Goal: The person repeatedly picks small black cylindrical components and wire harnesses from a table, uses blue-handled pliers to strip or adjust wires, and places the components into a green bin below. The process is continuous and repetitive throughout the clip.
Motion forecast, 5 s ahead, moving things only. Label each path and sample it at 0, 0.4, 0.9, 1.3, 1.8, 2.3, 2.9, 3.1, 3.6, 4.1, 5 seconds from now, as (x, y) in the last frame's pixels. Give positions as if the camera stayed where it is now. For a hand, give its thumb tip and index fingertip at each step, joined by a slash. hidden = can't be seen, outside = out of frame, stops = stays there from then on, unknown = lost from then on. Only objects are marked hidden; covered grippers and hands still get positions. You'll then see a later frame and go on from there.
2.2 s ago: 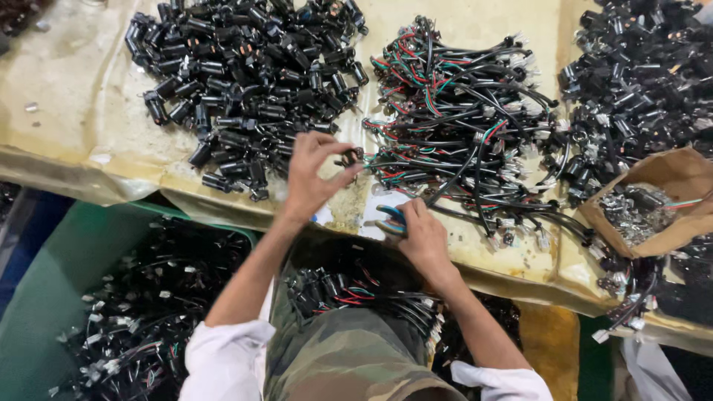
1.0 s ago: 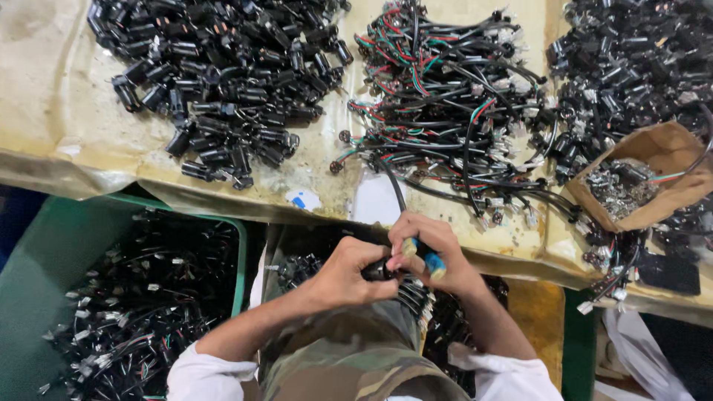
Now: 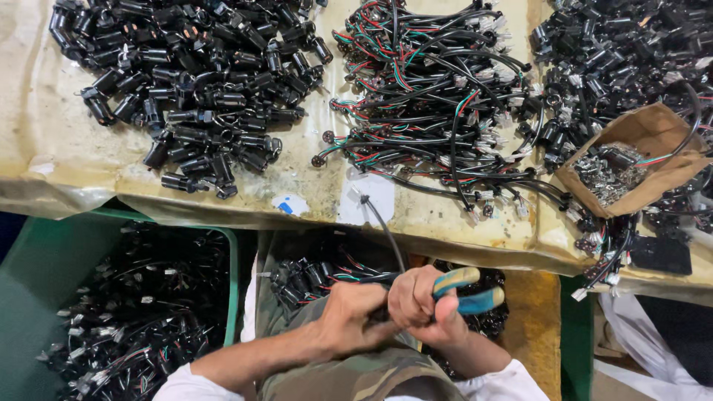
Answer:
blue-handled pliers: (462, 293) (468, 95) (539, 135) (372, 202) (376, 200) (386, 250) (384, 258) (373, 231) (441, 264) (331, 103) (351, 200)
black cylindrical switch: (379, 312) (324, 292) hidden hidden hidden hidden hidden hidden hidden hidden hidden
black wire harness: (389, 236) (376, 307) hidden hidden hidden hidden hidden hidden hidden hidden hidden
black cylindrical switch: hidden hidden (269, 145) (279, 136) (340, 198) (338, 221) (352, 269) (341, 246) (371, 292) (315, 272) hidden
black wire harness: hidden (464, 129) (576, 41) (404, 152) (403, 144) (378, 190) (344, 193) (359, 180) (368, 215) (364, 275) hidden
black wire harness: hidden hidden hidden hidden hidden hidden hidden hidden hidden (396, 122) (407, 131)
left hand: (403, 322)/(386, 310) (334, 305)/(348, 281) (270, 164)/(260, 136) (288, 145)/(278, 123) (356, 207)/(335, 187) (335, 215)/(346, 225) (366, 286)/(368, 269) (360, 261)/(352, 247) (397, 303)/(382, 290) (320, 298)/(325, 271) (334, 107)/(332, 92)
right hand: (456, 305)/(428, 309) (451, 93)/(475, 110) (479, 127)/(488, 115) (376, 213)/(383, 197) (381, 204)/(382, 187) (365, 253)/(376, 241) (368, 272)/(371, 251) (346, 239)/(363, 229) (433, 271)/(410, 283) (340, 106)/(344, 97) (351, 204)/(349, 186)

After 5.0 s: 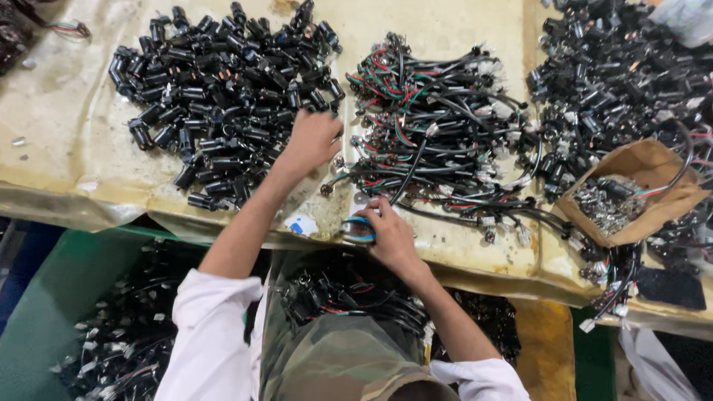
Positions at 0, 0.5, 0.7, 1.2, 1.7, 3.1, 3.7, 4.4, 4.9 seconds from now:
blue-handled pliers: (359, 229) (356, 231) (355, 228) (430, 246) (458, 265) (330, 183) (359, 231) (404, 255) (452, 278)
black cylindrical switch: hidden hidden (296, 166) (329, 207) (360, 251) (333, 306) hidden hidden hidden
black wire harness: (413, 167) (405, 176) (404, 176) (432, 185) (443, 196) (373, 318) hidden hidden hidden
black cylindrical switch: hidden hidden hidden hidden hidden hidden (283, 167) (333, 253) (345, 261)
black wire harness: hidden hidden hidden hidden hidden hidden (413, 202) (390, 209) (408, 208)
left hand: (346, 144)/(345, 131) (330, 154)/(358, 143) (290, 179)/(300, 163) (320, 200)/(337, 205) (372, 267)/(379, 250) (338, 331)/(344, 310) (302, 176)/(283, 156) (329, 259)/(345, 260) (347, 271)/(354, 267)
right hand: (359, 234)/(358, 216) (358, 235)/(359, 219) (360, 237)/(361, 222) (388, 243)/(401, 234) (401, 257)/(415, 249) (328, 190)/(329, 173) (367, 239)/(362, 217) (372, 257)/(380, 251) (408, 275)/(416, 264)

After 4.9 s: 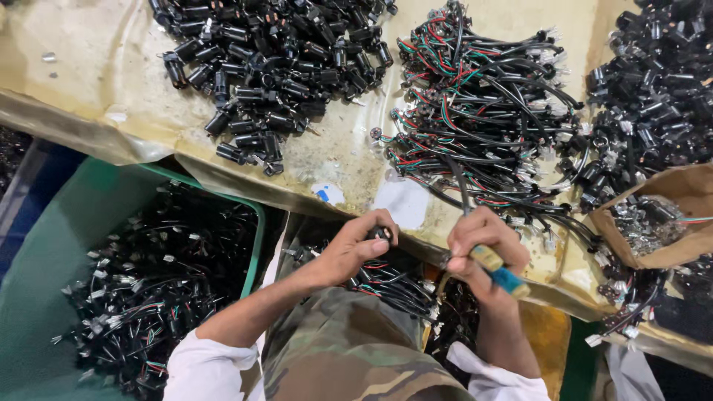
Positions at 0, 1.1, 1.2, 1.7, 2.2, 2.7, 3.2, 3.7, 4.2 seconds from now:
blue-handled pliers: (497, 271) (477, 269) (429, 279) (405, 266) (486, 282) (509, 268) (418, 179) (418, 178) (427, 177)
black cylindrical switch: (381, 234) (373, 244) (376, 261) (368, 269) (391, 296) (366, 313) hidden hidden hidden
black wire harness: (462, 192) (443, 199) (433, 177) (384, 197) (387, 224) (404, 261) hidden hidden hidden
left hand: (383, 244)/(388, 241) (391, 261)/(386, 245) (388, 285)/(386, 265) (382, 286)/(378, 275) (399, 308)/(390, 294) (368, 331)/(375, 318) (209, 112)/(230, 91) (200, 64)/(193, 53) outside
right hand: (449, 260)/(460, 250) (415, 253)/(428, 247) (405, 271)/(415, 258) (385, 267)/(391, 252) (475, 297)/(450, 282) (519, 281)/(475, 282) (411, 178)/(422, 170) (413, 176)/(424, 168) (419, 174)/(430, 166)

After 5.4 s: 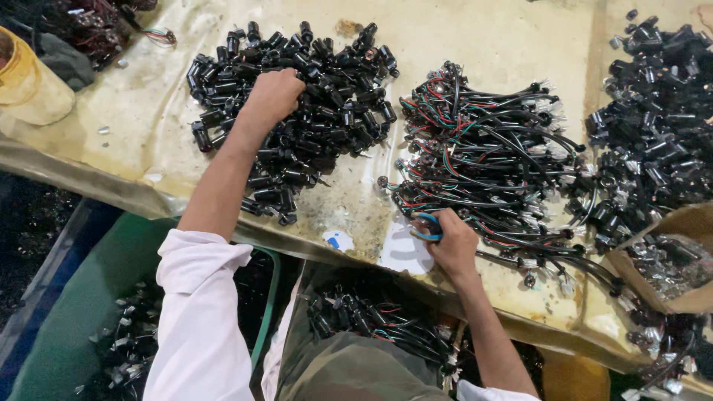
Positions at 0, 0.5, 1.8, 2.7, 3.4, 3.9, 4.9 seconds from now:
blue-handled pliers: (427, 227) (424, 228) (370, 228) (376, 247) (511, 157) (411, 288) (493, 234)
black cylindrical switch: hidden hidden (360, 189) (346, 228) (360, 250) (377, 292) (329, 362)
black wire harness: hidden hidden (461, 247) (441, 225) (478, 170) (413, 230) (367, 370)
left hand: (294, 98)/(296, 90) (120, 87)/(128, 93) (377, 202)/(357, 181) (352, 228)/(363, 223) (376, 264)/(381, 252) (387, 314)/(392, 301) (354, 376)/(368, 367)
right hand: (421, 227)/(431, 219) (421, 228)/(430, 219) (379, 244)/(377, 227) (384, 256)/(383, 236) (477, 151)/(476, 158) (388, 295)/(391, 281) (458, 234)/(470, 232)

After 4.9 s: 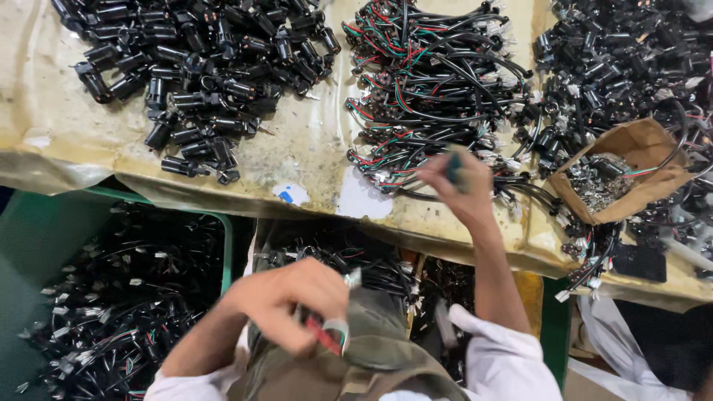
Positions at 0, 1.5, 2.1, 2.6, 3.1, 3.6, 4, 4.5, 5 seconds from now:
blue-handled pliers: (456, 168) (353, 207) (381, 238) (433, 237) (365, 203) (350, 195) (349, 213) (352, 218) (347, 204)
black cylindrical switch: hidden (315, 197) (343, 251) (365, 280) (312, 187) (321, 268) hidden hidden hidden
black wire harness: hidden (413, 153) (350, 183) (342, 209) (327, 166) (362, 283) hidden hidden hidden
black cylindrical switch: hidden (172, 165) (172, 165) (172, 165) (172, 165) (172, 165) (162, 156) (251, 141) (304, 187)
black wire harness: hidden hidden hidden hidden (402, 168) (379, 174) (368, 163) (379, 173) (384, 169)
left hand: (331, 325)/(344, 314) (339, 205)/(318, 182) (355, 271)/(356, 256) (374, 287)/(359, 274) (336, 192)/(328, 172) (333, 289)/(339, 262) (207, 165)/(186, 136) (272, 151)/(260, 130) (335, 208)/(313, 174)
right hand: (422, 171)/(433, 168) (356, 212)/(350, 196) (365, 247)/(364, 241) (457, 257)/(413, 252) (357, 207)/(371, 194) (350, 206)/(337, 178) (347, 206)/(344, 197) (351, 221)/(351, 203) (356, 212)/(347, 192)

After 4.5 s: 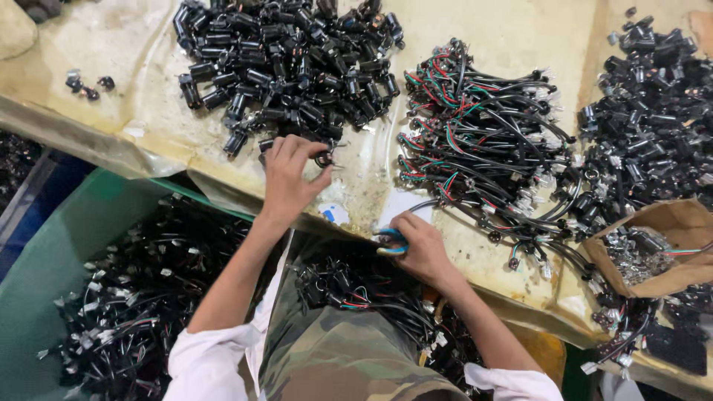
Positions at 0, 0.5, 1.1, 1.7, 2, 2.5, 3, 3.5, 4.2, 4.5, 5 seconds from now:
blue-handled pliers: (391, 242) (385, 228) (399, 223) (431, 260) (418, 252) (476, 326) (445, 190) (517, 205) (408, 234) (476, 272) (511, 293)
black cylindrical switch: (322, 156) (375, 204) (364, 227) (387, 264) (384, 252) (406, 300) (362, 277) hidden hidden hidden hidden
black wire harness: (423, 204) (426, 201) (429, 193) (382, 195) (402, 247) (419, 306) (397, 299) hidden hidden hidden hidden
black cylindrical switch: hidden (279, 160) (279, 160) (279, 160) (279, 160) (279, 160) (279, 160) (288, 160) (395, 215) (403, 249) (414, 284)
black wire harness: hidden hidden hidden hidden hidden hidden (493, 209) (487, 217) (458, 180) (448, 195) (412, 228)
left hand: (329, 168)/(323, 148) (384, 229)/(370, 194) (361, 227)/(374, 234) (399, 283)/(395, 266) (392, 270)/(386, 256) (421, 320)/(411, 305) (356, 307)/(379, 280) (276, 174)/(284, 147) (399, 229)/(390, 206) (406, 269)/(411, 250) (410, 302)/(413, 282)
right hand: (389, 244)/(393, 227) (392, 237)/(388, 217) (410, 232)/(401, 212) (411, 268)/(420, 257) (391, 249)/(403, 246) (457, 348)/(444, 327) (441, 197)/(447, 178) (490, 185)/(489, 192) (402, 234)/(411, 220) (427, 263)/(436, 251) (482, 315)/(463, 293)

